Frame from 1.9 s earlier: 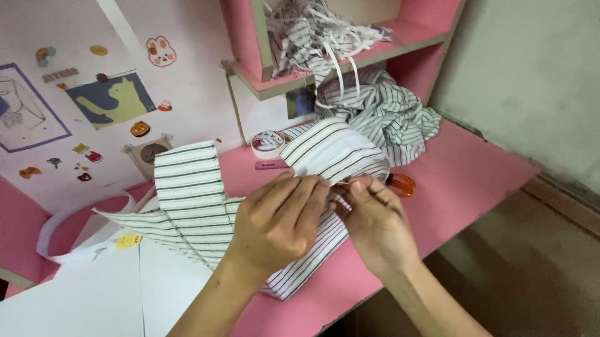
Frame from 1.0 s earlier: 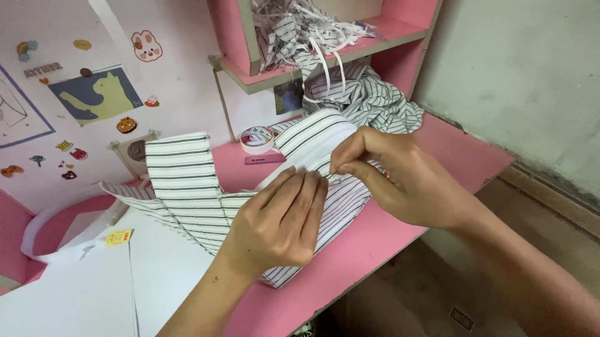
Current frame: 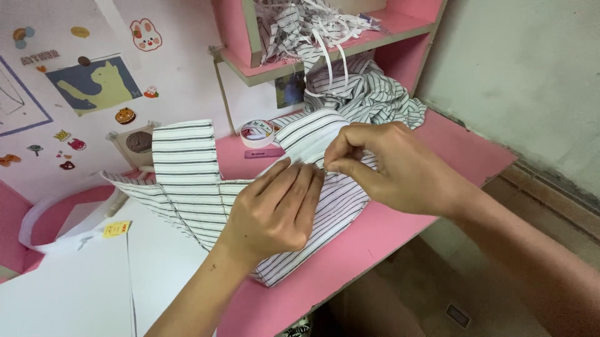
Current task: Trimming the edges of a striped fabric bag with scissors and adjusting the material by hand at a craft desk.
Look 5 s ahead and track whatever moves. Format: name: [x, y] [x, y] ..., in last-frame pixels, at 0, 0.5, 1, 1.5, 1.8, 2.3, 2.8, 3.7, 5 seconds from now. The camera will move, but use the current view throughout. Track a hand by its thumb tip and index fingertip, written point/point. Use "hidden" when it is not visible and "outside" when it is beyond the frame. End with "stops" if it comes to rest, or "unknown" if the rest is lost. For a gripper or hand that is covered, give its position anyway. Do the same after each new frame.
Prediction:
striped fabric bag: [279, 198] [287, 216] [271, 237] [276, 248] [291, 240] [295, 236] [297, 237] [276, 226] [269, 232]
left hand: [313, 182]/[318, 173] [308, 172]/[315, 174] [292, 180]/[303, 173] [286, 197]/[295, 191] [284, 190]/[292, 189] [281, 184]/[297, 171] [301, 194]/[307, 179] [279, 169]/[289, 165] [273, 178]/[279, 171]
right hand: [330, 164]/[328, 168] [318, 164]/[314, 170] [306, 157]/[304, 168] [304, 183]/[300, 186] [302, 182]/[296, 182] [308, 171]/[299, 176] [314, 168]/[312, 166] [303, 147]/[297, 149] [347, 131]/[356, 139]

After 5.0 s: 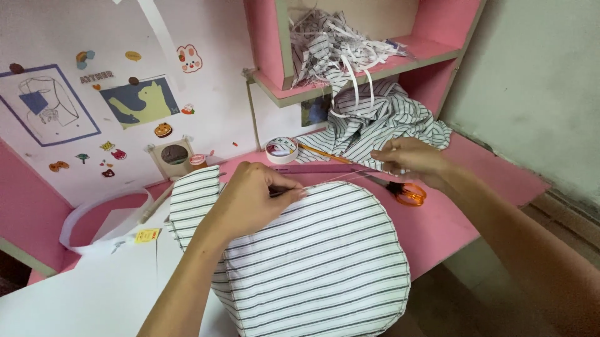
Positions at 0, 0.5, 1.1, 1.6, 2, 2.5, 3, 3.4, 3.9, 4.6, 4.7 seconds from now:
striped fabric bag: [295, 248] [294, 252] [275, 241] [235, 208] [258, 227] [285, 245] [290, 246] [293, 256] [300, 249] [299, 242] [299, 244]
sewing needle with white thread: hidden [304, 187] hidden hidden hidden [302, 166] [308, 169] [313, 182] [322, 169] [315, 174] [316, 174]
left hand: [301, 197]/[307, 189] [303, 197]/[307, 189] [274, 180]/[275, 184] [207, 153]/[210, 153] [241, 155]/[247, 150] [288, 177]/[292, 162] [293, 174]/[301, 162] [302, 197]/[311, 186] [312, 189]/[325, 185] [311, 182]/[314, 187] [313, 181]/[317, 178]
right hand: [371, 152]/[380, 160] [311, 192]/[304, 186] [311, 185]/[308, 188] [346, 205]/[339, 203] [367, 168]/[349, 160] [318, 176]/[301, 166] [325, 186]/[314, 185] [328, 179]/[316, 177] [333, 173]/[324, 173] [323, 175]/[317, 175] [323, 175]/[318, 174]

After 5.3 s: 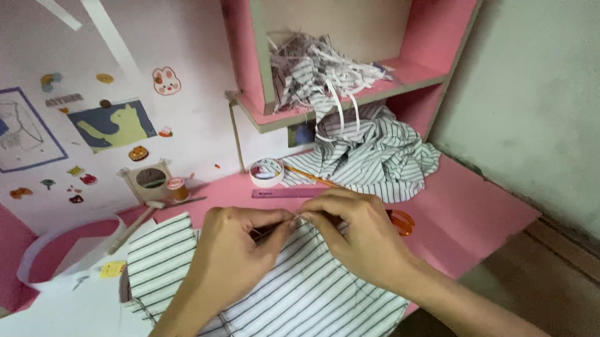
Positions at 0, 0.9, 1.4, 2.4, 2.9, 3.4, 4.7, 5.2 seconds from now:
striped fabric bag: [281, 286] [268, 289] [258, 298] [255, 301] [261, 300] [263, 291] [259, 299] [260, 299]
sewing needle with white thread: [297, 216] [294, 215] [291, 213] [286, 217] [291, 220] [298, 220] [295, 229] [299, 225]
left hand: [294, 224]/[302, 223] [289, 220]/[298, 219] [283, 226]/[291, 218] [280, 230]/[287, 224] [281, 225]/[288, 215] [288, 223]/[291, 217] [286, 232]/[289, 227] [282, 225]/[291, 221]
right hand: [307, 213]/[298, 210] [303, 214]/[295, 212] [300, 213]/[290, 210] [297, 213]/[286, 211] [305, 224]/[291, 223] [310, 228]/[299, 224] stops

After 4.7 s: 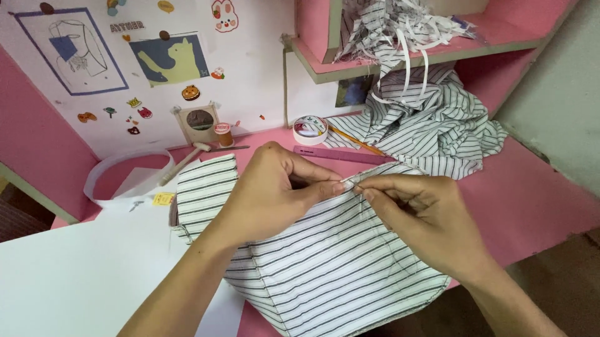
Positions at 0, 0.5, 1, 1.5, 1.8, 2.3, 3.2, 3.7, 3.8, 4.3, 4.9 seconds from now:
striped fabric bag: [309, 248] [311, 248] [312, 245] [306, 246] [304, 245] [304, 246] [320, 212] [313, 219] [302, 210] [294, 199] [320, 224]
sewing needle with white thread: [352, 186] [358, 183] [354, 183] [353, 183] [351, 182] [351, 182] [367, 179] [350, 158] [347, 154] hidden hidden
left hand: [345, 188]/[348, 183] [343, 179]/[351, 177] [345, 179]/[350, 175] [341, 179]/[351, 182] [341, 177]/[346, 185] [342, 180]/[351, 184] [348, 176]/[354, 176] [337, 164]/[350, 151] [323, 153]/[330, 147] [289, 134]/[307, 134] [335, 167]/[346, 162]
right hand: [366, 196]/[355, 186] [369, 192]/[355, 183] [370, 191]/[355, 181] [368, 195]/[353, 181] [366, 195]/[351, 181] [363, 192]/[350, 183] [376, 185]/[361, 202] [358, 158]/[345, 168] [364, 159]/[350, 175] [441, 152]/[442, 137] [346, 154]/[338, 159]

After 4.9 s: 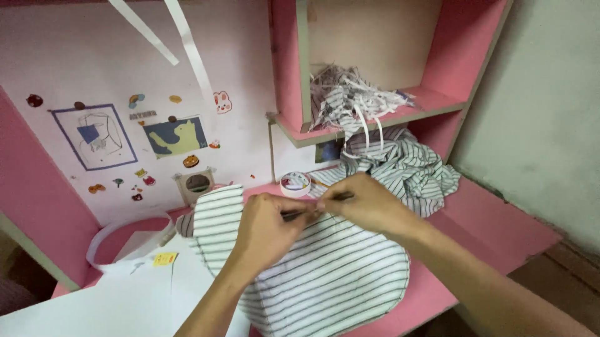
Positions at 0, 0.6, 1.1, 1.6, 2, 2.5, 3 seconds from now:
striped fabric bag: [305, 262] [299, 277] [294, 282] [300, 280] [299, 281] stops
sewing needle with white thread: hidden hidden hidden hidden [325, 215] [316, 213] [337, 209]
left hand: [313, 215]/[321, 210] [304, 226]/[308, 213] [304, 228]/[301, 218] [303, 224]/[310, 207] [306, 224]/[315, 212] [307, 227]/[314, 219] [309, 230]/[313, 221]
right hand: [319, 204]/[315, 209] [422, 156]/[420, 151] [446, 180]/[444, 186] [407, 196]/[399, 184] [337, 221]/[328, 217] [330, 219]/[320, 222] [341, 216]/[332, 217]

